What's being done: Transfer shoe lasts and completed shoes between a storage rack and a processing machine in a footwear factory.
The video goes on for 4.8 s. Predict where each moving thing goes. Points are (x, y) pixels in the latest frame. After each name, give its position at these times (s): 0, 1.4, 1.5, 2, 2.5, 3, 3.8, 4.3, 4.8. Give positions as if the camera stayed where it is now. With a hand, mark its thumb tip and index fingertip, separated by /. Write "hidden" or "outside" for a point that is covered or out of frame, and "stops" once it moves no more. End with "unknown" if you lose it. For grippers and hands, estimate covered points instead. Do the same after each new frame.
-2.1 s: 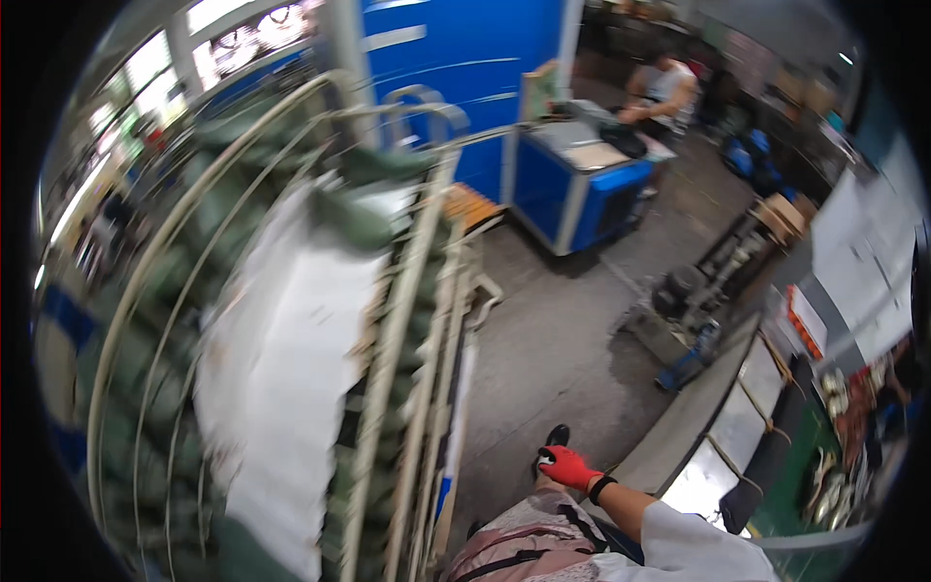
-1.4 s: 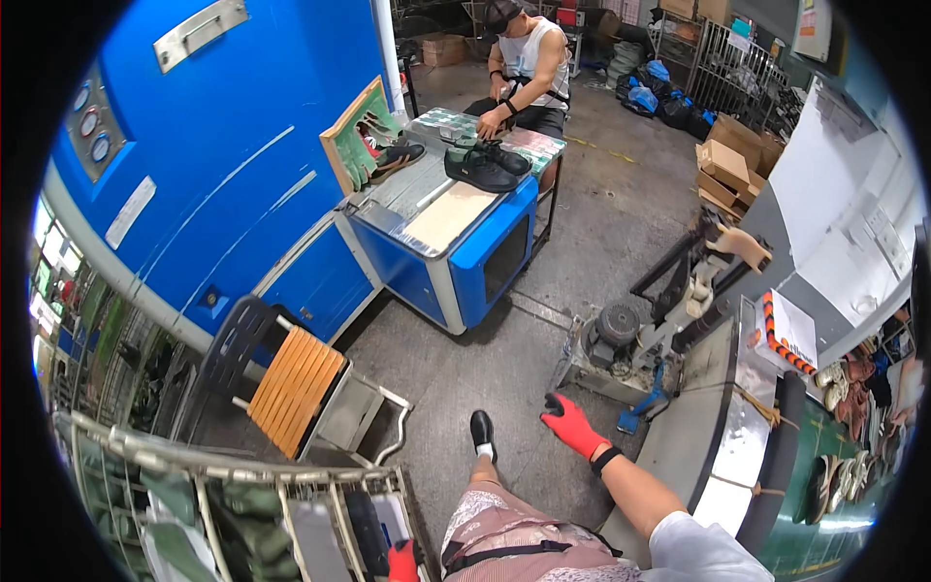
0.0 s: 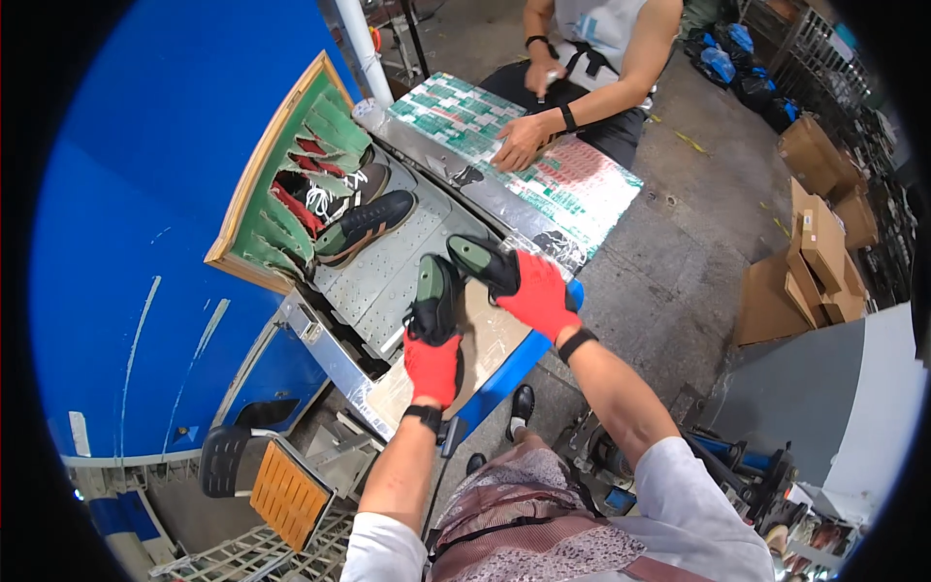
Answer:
all-black sneaker: (433, 313) outside outside outside (708, 581) outside outside outside outside
all-black sneaker: (499, 274) outside stops
green shoe last: (429, 279) (673, 581) outside hidden hidden hidden outside outside outside
green shoe last: (470, 255) outside stops
left hand: (462, 336)/(422, 318) outside outside (682, 577)/(700, 578) (696, 574)/(710, 575) (689, 579)/(698, 580) outside/(575, 580) (681, 580)/(705, 562) outside/(670, 572)
right hand: (498, 300)/(518, 252) outside outside (709, 571)/(753, 557) (706, 575)/(747, 560) outside/(745, 581) outside/(693, 569) outside outside

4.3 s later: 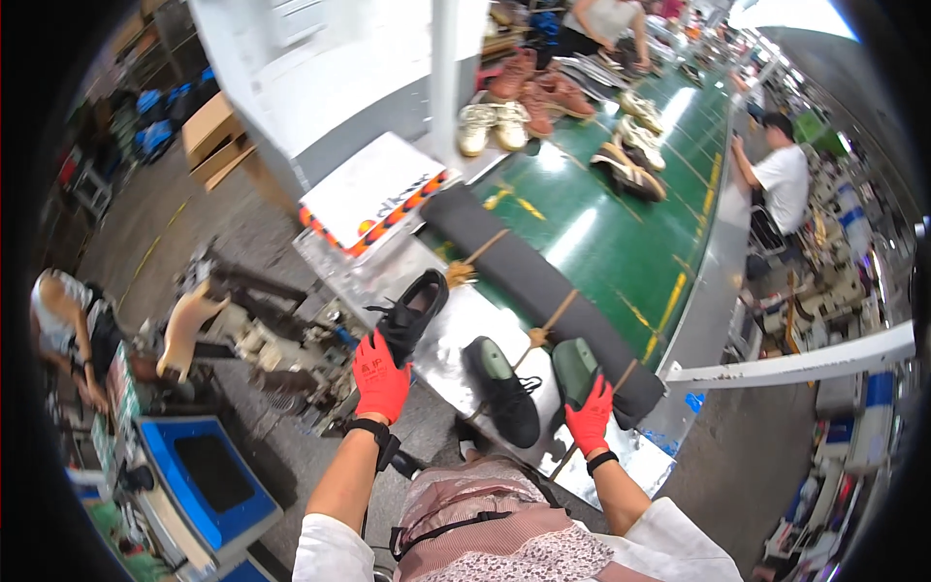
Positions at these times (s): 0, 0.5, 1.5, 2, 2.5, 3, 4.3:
all-black sneaker: (410, 317) (398, 329) (398, 329) (398, 329) (398, 329) (398, 329) (415, 293)
all-black sneaker: (506, 396) (493, 397) (310, 372) (303, 380) (314, 415) (360, 519) (440, 339)
green shoe last: (576, 372) (577, 392) stops
green shoe last: (493, 359) (493, 358) hidden hidden hidden (254, 432) (524, 390)
left hand: (405, 370)/(373, 338) (422, 409)/(386, 386) (315, 394)/(339, 367) (308, 407)/(333, 389) (306, 432)/(337, 416) (336, 531)/(329, 512) (436, 317)/(431, 304)
right hand: (563, 404)/(602, 373) (493, 392)/(508, 356) (286, 399)/(273, 333) (289, 402)/(272, 340) (304, 457)/(299, 395) (272, 418)/(268, 418) (507, 404)/(543, 369)

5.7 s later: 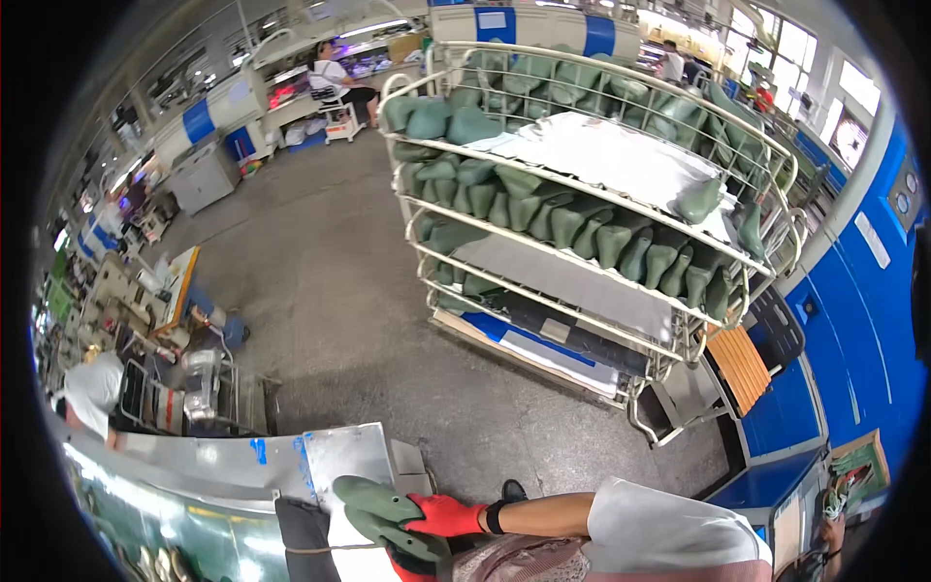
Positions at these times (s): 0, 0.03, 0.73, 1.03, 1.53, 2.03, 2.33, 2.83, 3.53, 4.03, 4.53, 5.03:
green shoe last: (381, 502) (378, 496) (580, 271) (743, 217) (761, 186) (761, 186) (761, 186) (761, 186) (761, 186) (761, 186) hidden hidden
green shoe last: (393, 535) (387, 532) (483, 310) (654, 191) (695, 200) (715, 197) (674, 184) (658, 180) (660, 190) (652, 188) hidden hidden
left hand: (398, 544)/(410, 534) (399, 540)/(411, 531) (468, 340)/(478, 327) (636, 186)/(654, 199) (701, 230)/(712, 204) (700, 198)/(699, 183) (660, 176)/(661, 169) (645, 188)/(644, 175) (629, 210)/(629, 186) (636, 207)/(635, 180) (688, 403)/(709, 377) (726, 539)/(739, 522)
right hand: (407, 529)/(406, 499) (407, 527)/(406, 496) (573, 350)/(573, 339) (718, 279)/(733, 272) (721, 274)/(746, 251) (701, 213)/(719, 224) (659, 208)/(681, 206) (648, 217)/(666, 210) (651, 218)/(668, 208) (666, 351)/(681, 348) (621, 539)/(612, 543) outside

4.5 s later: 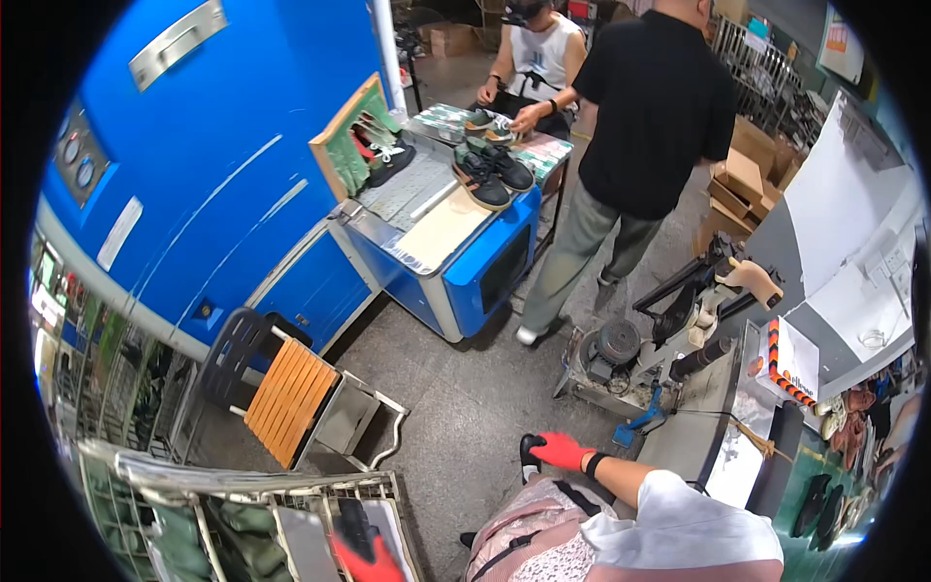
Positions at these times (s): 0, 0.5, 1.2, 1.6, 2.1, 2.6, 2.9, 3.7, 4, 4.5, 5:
black and tan gum-soled sneaker: (480, 178) (480, 178) (466, 173) (466, 168) (544, 120) (691, 290) (751, 391) (740, 385) (739, 380) (746, 381) (694, 418)
black and tan gum-soled sneaker: (503, 166) (503, 166) (503, 166) (499, 161) (621, 304) (737, 487) (742, 502) stops
green shoe last: (465, 156) (465, 156) (463, 151) (464, 148) (542, 116) (684, 244) (762, 349) hidden hidden hidden (720, 366)
green shoe last: (482, 147) (482, 147) (482, 147) (490, 145) (630, 283) (757, 467) (786, 474) hidden hidden hidden hidden
left hand: (379, 542)/(339, 530) (484, 358)/(455, 342) (491, 200)/(453, 197) (486, 196)/(456, 186) (539, 166)/(519, 136) (649, 317)/(650, 309) (717, 395)/(717, 400) (702, 395)/(716, 401) (707, 400)/(725, 414) (720, 393)/(732, 405) (638, 434)/(643, 409)
right hand: (529, 452)/(535, 448) (537, 326)/(546, 314) (496, 212)/(510, 190) (502, 179)/(518, 164) (617, 332)/(645, 326) (726, 494)/(745, 497) (741, 461)/(767, 449) (732, 367)/(765, 341) (737, 372)/(763, 348) (738, 376)/(769, 351) (723, 408)/(713, 393)

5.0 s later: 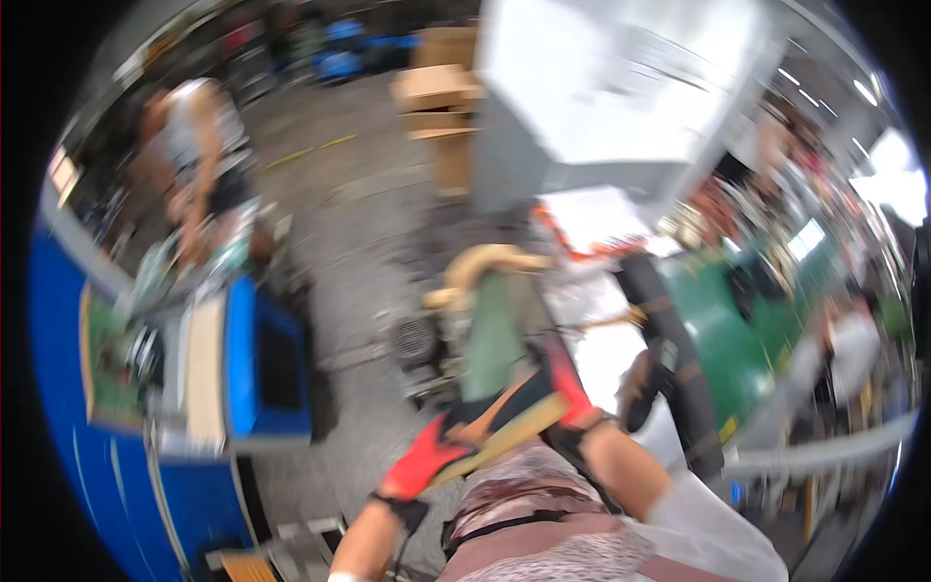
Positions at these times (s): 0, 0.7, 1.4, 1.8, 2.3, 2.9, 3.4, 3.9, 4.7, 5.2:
black and tan gum-soled sneaker: (498, 422) (573, 324) (606, 319) (606, 319) (606, 319) (606, 319) (606, 319) (606, 319) (606, 319) (594, 309)
black and tan gum-soled sneaker: (644, 386) (644, 386) (653, 386) (634, 380) (511, 332) (495, 348) (512, 345) (486, 419) (605, 385) (618, 347)
green shoe last: (492, 335) (686, 390) (666, 457) (686, 444) (686, 444) (686, 444) (686, 444) (686, 444) (673, 459) (667, 466)
green shoe last: hidden hidden (674, 355) (628, 329) hidden hidden hidden (484, 344) (720, 407) (675, 438)
left hand: (465, 462)/(455, 427) (544, 359)/(518, 325) (648, 394)/(630, 373) (592, 377)/(601, 375) (479, 335)/(518, 323) (467, 367)/(488, 348) (504, 379)/(506, 349) (439, 459)/(439, 431) (575, 387)/(573, 347) (600, 335)/(605, 312)
right hand: (538, 352)/(517, 344) (654, 429)/(687, 409) (655, 464)/(681, 458) (647, 375)/(649, 350) (479, 326)/(508, 264) (466, 352)/(488, 285) (478, 360)/(513, 296) (517, 364)/(503, 355) (674, 449)/(713, 432) (640, 461)/(661, 454)

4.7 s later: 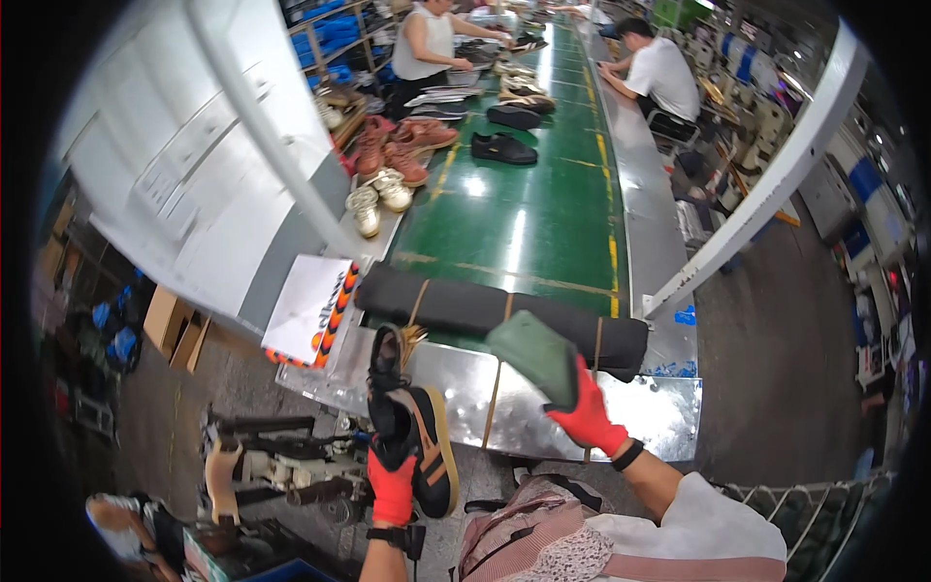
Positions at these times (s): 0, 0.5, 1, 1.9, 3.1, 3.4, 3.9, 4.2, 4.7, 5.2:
black and tan gum-soled sneaker: (422, 448) (426, 378) hidden hidden hidden hidden hidden hidden hidden hidden
green shoe last: (535, 356) (547, 391) (523, 370) hidden hidden hidden hidden hidden hidden hidden
left hand: (417, 460)/(384, 434) (406, 382)/(392, 359) (391, 316)/(404, 302) (581, 452)/(590, 435) (664, 471)/(660, 471) (636, 469)/(637, 464) (663, 500)/(660, 495) (644, 512)/(646, 505) outside outside
right hand: (548, 416)/(572, 358) (554, 423)/(566, 396) (511, 386)/(525, 371) unknown

